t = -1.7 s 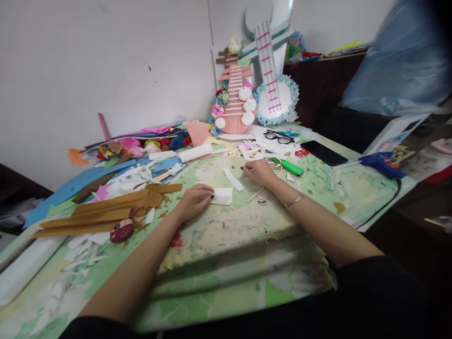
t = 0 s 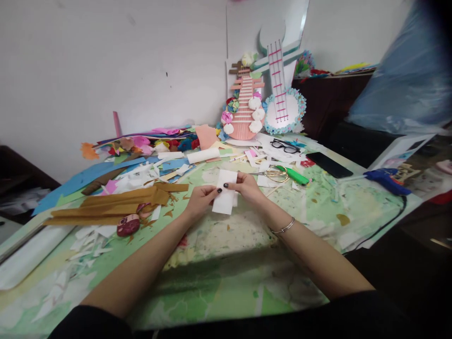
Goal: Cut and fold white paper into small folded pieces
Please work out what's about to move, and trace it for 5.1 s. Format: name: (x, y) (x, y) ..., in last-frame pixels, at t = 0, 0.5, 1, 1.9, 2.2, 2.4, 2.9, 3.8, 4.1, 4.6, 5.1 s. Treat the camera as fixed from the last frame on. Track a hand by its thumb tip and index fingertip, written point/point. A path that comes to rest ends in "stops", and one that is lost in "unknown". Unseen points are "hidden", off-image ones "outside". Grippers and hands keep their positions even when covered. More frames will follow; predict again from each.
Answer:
folded white paper piece: (225, 192) (228, 189) (225, 189) (226, 204) (226, 200) (222, 194) (218, 196) (217, 189) (221, 191) (221, 194) (219, 190)
left hand: (223, 189)/(223, 193) (228, 197)/(227, 194) (226, 196)/(226, 193) (227, 203)/(230, 196) (231, 202)/(230, 205) (227, 198)/(226, 197) (231, 201)/(227, 200) (229, 199)/(227, 196) (231, 202)/(228, 201) (233, 206)/(228, 204) (216, 183)/(212, 198)
right hand: (224, 187)/(225, 178) (226, 184)/(228, 176) (232, 172)/(231, 175) (224, 181)/(222, 176) (227, 176)/(224, 172) (226, 180)/(226, 173) (228, 177)/(227, 172) (222, 186)/(221, 188) (228, 176)/(229, 178) (236, 169)/(233, 169) (227, 187)/(225, 176)

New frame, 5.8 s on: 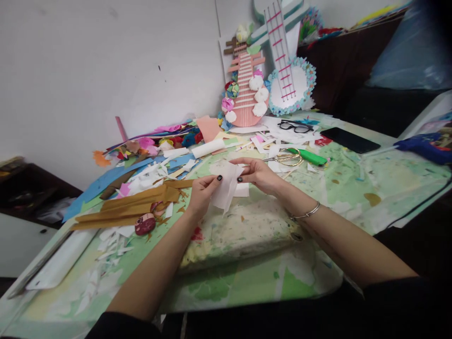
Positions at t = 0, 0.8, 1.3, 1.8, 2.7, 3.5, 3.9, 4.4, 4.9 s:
folded white paper piece: (225, 186) (219, 185) (232, 189) (231, 188) (231, 182) (235, 190) (236, 194) (232, 198) (231, 201)
left hand: (223, 177)/(224, 184) (217, 176)/(216, 179) (226, 187)/(218, 177) (229, 191)/(218, 174) (230, 186)/(228, 187) (228, 183)/(229, 187) (222, 179)/(222, 181) (222, 183)/(224, 182) (228, 192)/(226, 192)
right hand: (238, 182)/(228, 163) (236, 175)/(238, 175) (233, 180)/(236, 169) (233, 180)/(232, 164) (236, 177)/(235, 159) (233, 173)/(231, 167) (229, 181)/(227, 172) (229, 192)/(230, 191) (228, 196)/(228, 197)

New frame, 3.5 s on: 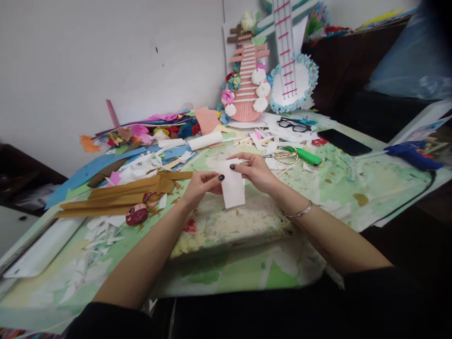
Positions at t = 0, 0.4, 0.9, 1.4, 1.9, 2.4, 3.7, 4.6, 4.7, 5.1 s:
folded white paper piece: (232, 184) (232, 188) (227, 192) (226, 194) (226, 194) (222, 189) (210, 176) (214, 168) stops
gold-handled scissors: (282, 156) (282, 156) (282, 156) (282, 156) (282, 156) (282, 156) (282, 156) (275, 153) (273, 155) (277, 139)
left hand: (225, 177)/(226, 181) (219, 172)/(218, 175) (219, 176)/(221, 175) (224, 186)/(222, 186) (222, 186)/(220, 184) (217, 179)/(215, 180) (179, 156)/(180, 160) (219, 169)/(216, 160) (219, 169)/(216, 161) (213, 164)/(210, 162)
right hand: (231, 167)/(229, 161) (226, 175)/(224, 165) (225, 186)/(226, 185) (224, 190)/(224, 190) (226, 188)/(225, 190) (227, 183)/(229, 189) (231, 175)/(229, 180) (275, 155)/(272, 148) (279, 157)/(276, 151) (278, 146)/(274, 135)

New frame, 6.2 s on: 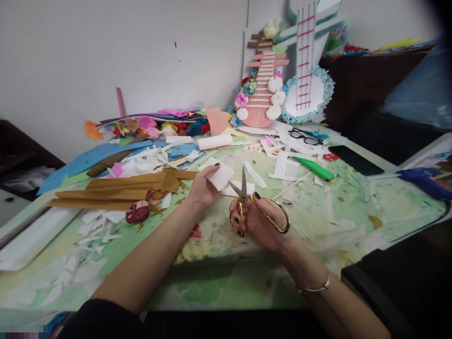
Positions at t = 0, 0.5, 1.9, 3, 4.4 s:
folded white paper piece: (219, 174) (225, 177) (229, 176) (232, 180) (232, 191)
gold-handled scissors: (245, 202) (256, 204) (258, 209) stops
left hand: (220, 166)/(220, 165) (232, 183)/(232, 166) (236, 187)/(235, 176) (243, 194)/(243, 183) (236, 183)/(235, 180)
right hand: (253, 193)/(236, 210) (261, 203)/(238, 211) (268, 215)/(257, 210) (266, 213)/(256, 210) (261, 212)/(254, 209)

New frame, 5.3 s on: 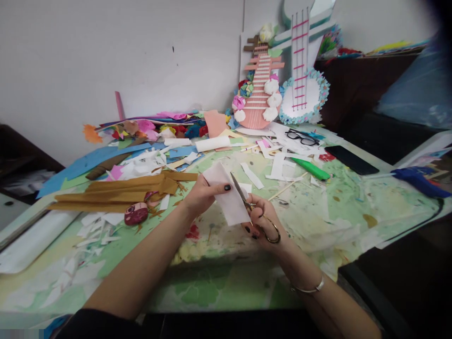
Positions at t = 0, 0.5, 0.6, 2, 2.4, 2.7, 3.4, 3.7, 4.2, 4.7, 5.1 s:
folded white paper piece: (227, 193) (231, 198) (231, 198) (227, 166) (225, 166) (227, 162) (227, 162) (227, 162) (227, 162) hidden hidden
folded white paper piece: (246, 188) (246, 188) (246, 188) (246, 188) (246, 188) (246, 188) (241, 190) (242, 186) (240, 174) (234, 166) (240, 160)
gold-handled scissors: (249, 207) (249, 205) (249, 205) (287, 189) (284, 195) (283, 195) (283, 196) (285, 195) (283, 195) (282, 195) (261, 217)
left hand: (232, 186)/(231, 181) (236, 192)/(237, 189) (237, 192)/(237, 189) (233, 163)/(230, 158) (225, 164)/(219, 148) (236, 188)/(237, 183) (233, 187)/(233, 181) (233, 184)/(231, 183) (229, 168)/(236, 167) (220, 158)/(230, 161) (229, 167)/(227, 160)
right hand: (254, 210)/(247, 207) (253, 211)/(247, 205) (253, 212)/(248, 205) (289, 186)/(290, 194) (277, 192)/(283, 195) (277, 192)/(284, 195) (277, 193)/(282, 195) (280, 192)/(284, 195) (279, 193)/(281, 195) (279, 196)/(278, 195) (261, 221)/(248, 226)

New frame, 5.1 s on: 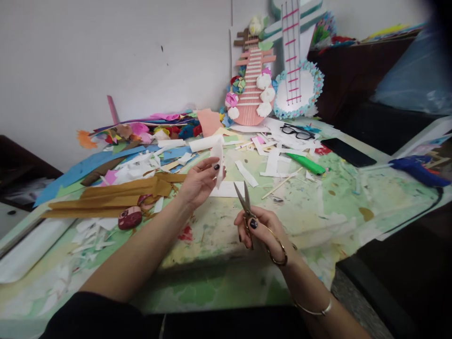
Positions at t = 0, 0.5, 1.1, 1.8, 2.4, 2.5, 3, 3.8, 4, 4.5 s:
folded white paper piece: (218, 160) (217, 162) (222, 167) (217, 180) (217, 181) (218, 180) (216, 178) (221, 188) (220, 188) (219, 191)
gold-handled scissors: (250, 217) (239, 216) (244, 210) (243, 213) (245, 210) (245, 210) (245, 213) stops
left hand: (218, 167)/(217, 160) (221, 168)/(216, 161) (223, 173)/(218, 162) (225, 185)/(232, 174) (231, 187)/(229, 179) (231, 187)/(229, 178) (231, 187)/(227, 178) (236, 197)/(236, 187) (227, 197)/(236, 185) (225, 181)/(224, 183)
right hand: (248, 221)/(238, 226) (234, 216)/(230, 227) (239, 211)/(231, 216) (239, 222)/(229, 219) (246, 219)/(234, 218) (246, 218)/(240, 211) (252, 221)/(249, 213) (249, 220)/(247, 211) (251, 225)/(247, 214) (250, 227)/(245, 213)

